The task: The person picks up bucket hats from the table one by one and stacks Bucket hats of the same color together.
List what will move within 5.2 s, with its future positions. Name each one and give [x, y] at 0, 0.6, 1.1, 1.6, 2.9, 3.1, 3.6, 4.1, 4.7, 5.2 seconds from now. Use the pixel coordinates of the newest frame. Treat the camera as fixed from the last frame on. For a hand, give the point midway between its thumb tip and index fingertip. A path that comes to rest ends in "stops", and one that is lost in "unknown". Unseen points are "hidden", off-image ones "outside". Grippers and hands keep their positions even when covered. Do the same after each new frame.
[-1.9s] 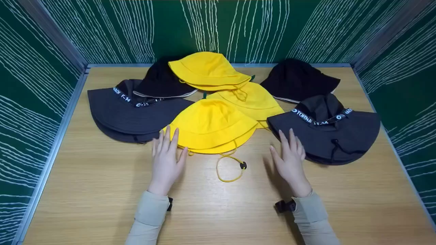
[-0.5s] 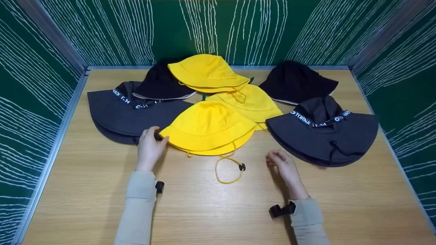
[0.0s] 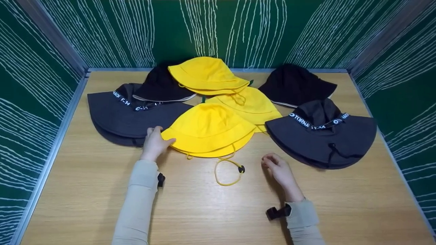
yellow bucket hat: [209, 130] [210, 130] [211, 124] [218, 124] [220, 146] [220, 153] [211, 157] [205, 162] [198, 163] [192, 167]
left hand: [178, 132] [178, 131] [184, 119] [197, 117] [186, 138] [190, 151] [184, 160] [173, 163] [168, 151] [164, 151]
right hand: [273, 157] [270, 158] [267, 159] [274, 144] [269, 145] [266, 149] [259, 151] [255, 160] [243, 161] [238, 161]

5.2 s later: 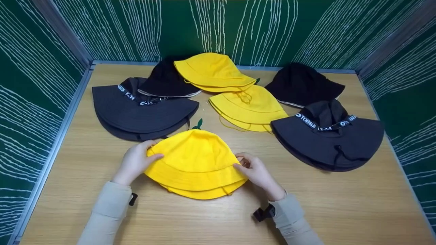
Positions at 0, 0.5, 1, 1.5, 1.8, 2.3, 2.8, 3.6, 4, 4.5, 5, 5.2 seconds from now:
yellow bucket hat: [196, 164] [188, 170] stops
left hand: [169, 147] [161, 151] [158, 156] [159, 157] [159, 156] [178, 155] [203, 157] [207, 160] [208, 160] stops
right hand: [242, 160] [234, 165] [232, 171] [234, 174] [234, 174] [234, 174] [235, 174] [242, 154] [259, 107] [259, 93] [253, 84] [252, 82]

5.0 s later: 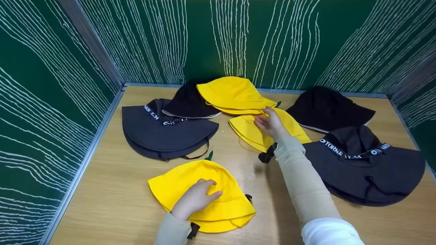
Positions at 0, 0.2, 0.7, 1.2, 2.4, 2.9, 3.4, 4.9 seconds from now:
yellow bucket hat: [234, 95] [234, 95] [234, 95] [238, 96] [255, 91] [255, 129] [252, 153] [232, 182]
left hand: [228, 186] [228, 183] [234, 183] [233, 180] [233, 156] [213, 140] [228, 155] [203, 182]
right hand: [274, 107] [273, 105] [268, 106] [270, 108] [286, 103] [297, 144] [298, 162] [280, 185]

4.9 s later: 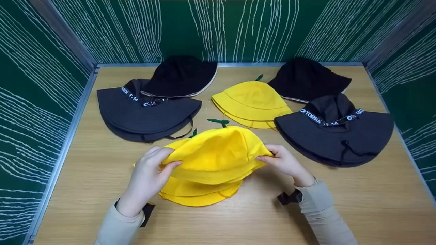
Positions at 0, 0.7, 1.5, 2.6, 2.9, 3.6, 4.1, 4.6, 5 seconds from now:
yellow bucket hat: [217, 154] [210, 151] [187, 154] [189, 169] stops
left hand: [188, 158] [164, 155] [141, 153] [151, 161] [151, 164] [149, 163] [150, 163] [152, 158] [167, 151]
right hand: [264, 155] [272, 152] [236, 160] [241, 177] [242, 178] [246, 177] stops

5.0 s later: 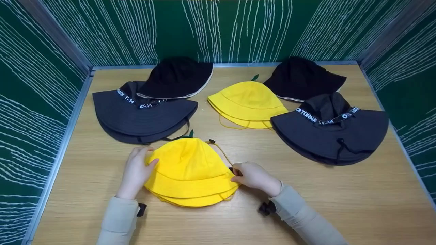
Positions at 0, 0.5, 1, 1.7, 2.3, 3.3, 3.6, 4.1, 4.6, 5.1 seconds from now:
light yellow bucket hat: [247, 104] [247, 104] [247, 104] [247, 104] [246, 104] [243, 99] [245, 94] [239, 107] [230, 129] [224, 143]
left hand: [164, 153] [190, 164] [188, 180] [186, 180] [185, 180] [185, 180] [186, 181] [185, 163] [186, 147] [198, 156]
right hand: [243, 177] [246, 169] [277, 116] [290, 104] [284, 106] [280, 93] [281, 92] [282, 106] [279, 127] [271, 137]

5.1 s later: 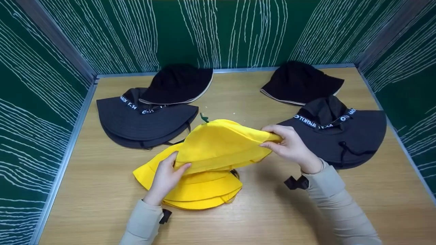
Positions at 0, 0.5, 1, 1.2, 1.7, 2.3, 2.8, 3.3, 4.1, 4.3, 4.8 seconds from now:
light yellow bucket hat: [223, 146] [222, 152] [202, 164] [196, 164] [191, 171] [192, 173] [193, 175] [193, 174] [191, 175] stops
left hand: [199, 159] [196, 160] [173, 168] [165, 166] [159, 166] [158, 166] [159, 167] [157, 168] [154, 166] stops
right hand: [269, 139] [266, 144] [250, 162] [242, 162] [233, 161] [233, 163] [235, 166] [235, 166] [231, 168] [230, 169] [227, 171]

